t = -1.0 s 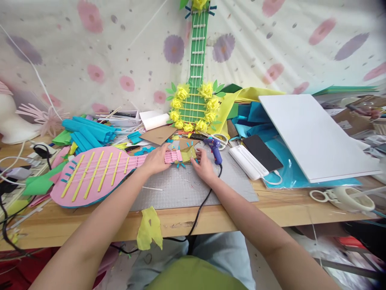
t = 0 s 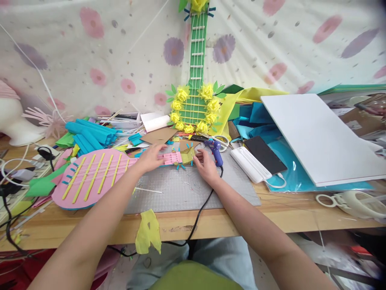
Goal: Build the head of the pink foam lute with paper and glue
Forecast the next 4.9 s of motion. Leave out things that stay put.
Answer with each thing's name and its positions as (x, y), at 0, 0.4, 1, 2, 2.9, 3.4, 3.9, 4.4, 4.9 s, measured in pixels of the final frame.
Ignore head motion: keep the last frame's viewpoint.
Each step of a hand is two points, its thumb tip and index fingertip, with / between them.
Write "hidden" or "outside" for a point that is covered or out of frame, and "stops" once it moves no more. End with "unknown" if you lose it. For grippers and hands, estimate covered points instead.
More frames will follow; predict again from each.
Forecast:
pink foam lute: (106, 173) (101, 172) (98, 165) (101, 175) stops
small brown cardboard piece: (199, 156) (202, 158) (204, 157) (191, 151) (181, 154) (184, 155) stops
left hand: (153, 157)/(154, 146) (133, 145)/(129, 147) (141, 155)/(138, 137) (141, 170)/(143, 155) (168, 165)/(166, 149) (169, 163)/(167, 150) (168, 163)/(167, 150) (167, 164)/(168, 151) (168, 166)/(169, 154)
right hand: (182, 157)/(184, 151) (188, 155)/(188, 159) (188, 156)/(187, 156) (185, 151)/(185, 150) (171, 148)/(171, 148) (182, 152)/(179, 151) (180, 155)/(178, 156) (181, 152)/(178, 153) (179, 151)/(174, 150)

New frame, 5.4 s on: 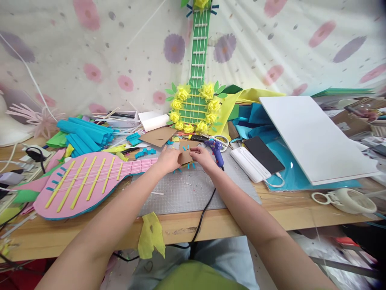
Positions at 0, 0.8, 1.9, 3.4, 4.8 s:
small brown cardboard piece: (185, 158) (184, 157) (185, 157) (183, 157) (198, 154)
left hand: (169, 166)/(169, 157) (168, 166)/(169, 155) (169, 169)/(168, 150) (152, 155)/(150, 150) (157, 159)/(155, 144)
right hand: (177, 153)/(176, 150) (178, 153)/(176, 151) (182, 150)/(182, 152) (181, 151)/(180, 155) (193, 154)/(193, 155)

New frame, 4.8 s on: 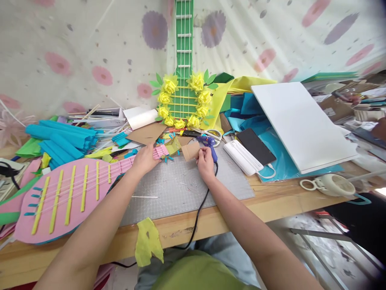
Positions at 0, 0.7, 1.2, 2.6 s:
pink foam lute: (84, 189) (98, 183) (94, 197) (94, 197)
small brown cardboard piece: (191, 151) (187, 154) (187, 152) (185, 155)
left hand: (149, 160)/(146, 143) (145, 137)/(130, 124) (109, 134)/(106, 135) (147, 154)/(148, 151)
right hand: (186, 151)/(186, 152) (183, 155)/(183, 154) (181, 156)/(182, 155) (179, 157)/(178, 154)

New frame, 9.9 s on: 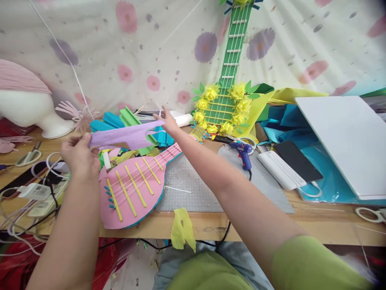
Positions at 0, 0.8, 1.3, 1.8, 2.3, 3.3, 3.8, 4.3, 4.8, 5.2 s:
small brown cardboard piece: (212, 160) (216, 161) (217, 159) (219, 157) (220, 156) hidden hidden (198, 161) (196, 159) (197, 156)
lilac paper sheet: (125, 136) (217, 166) (217, 166) (214, 163) (214, 166) (207, 166) (211, 169) (215, 166) (221, 173) (226, 177)
left hand: (79, 137)/(66, 139) (199, 148)/(195, 150) (194, 167)/(190, 166) (191, 165)/(185, 151) (194, 159)/(189, 157) (183, 152)/(180, 150) (190, 158)/(186, 152) (191, 160)/(187, 156) (180, 158)/(172, 153) (180, 153)/(180, 150)

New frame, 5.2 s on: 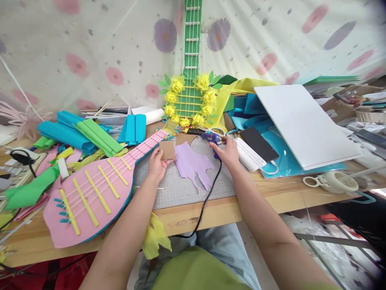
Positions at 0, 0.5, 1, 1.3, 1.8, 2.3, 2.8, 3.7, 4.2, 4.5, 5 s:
small brown cardboard piece: (167, 150) (169, 152) (168, 150) (168, 150) (170, 153) (171, 153) (171, 153) (170, 152) (169, 152) (171, 154) (173, 155)
blue hot glue gun: (215, 140) (216, 134) (187, 148) (186, 147) (188, 143) (189, 139) (194, 140) (195, 151) (190, 149) (192, 145) (192, 141)
left hand: (151, 148)/(152, 145) (149, 149)/(157, 146) (148, 147)/(156, 145) (149, 148)/(158, 145) (151, 149)/(160, 147) (152, 149)/(161, 147) (152, 148)/(161, 147) (151, 149)/(158, 145) (152, 149)/(158, 145) (153, 150)/(160, 145) (154, 150)/(162, 148)
right hand: (200, 141)/(208, 137) (197, 142)/(198, 141) (173, 154)/(180, 161) (172, 154)/(180, 161) (172, 149)/(181, 155) (173, 144)/(183, 149) (178, 145)/(188, 151) (181, 158)/(190, 160) (175, 157)/(186, 160) (176, 152)/(188, 156) (176, 148)/(181, 153)

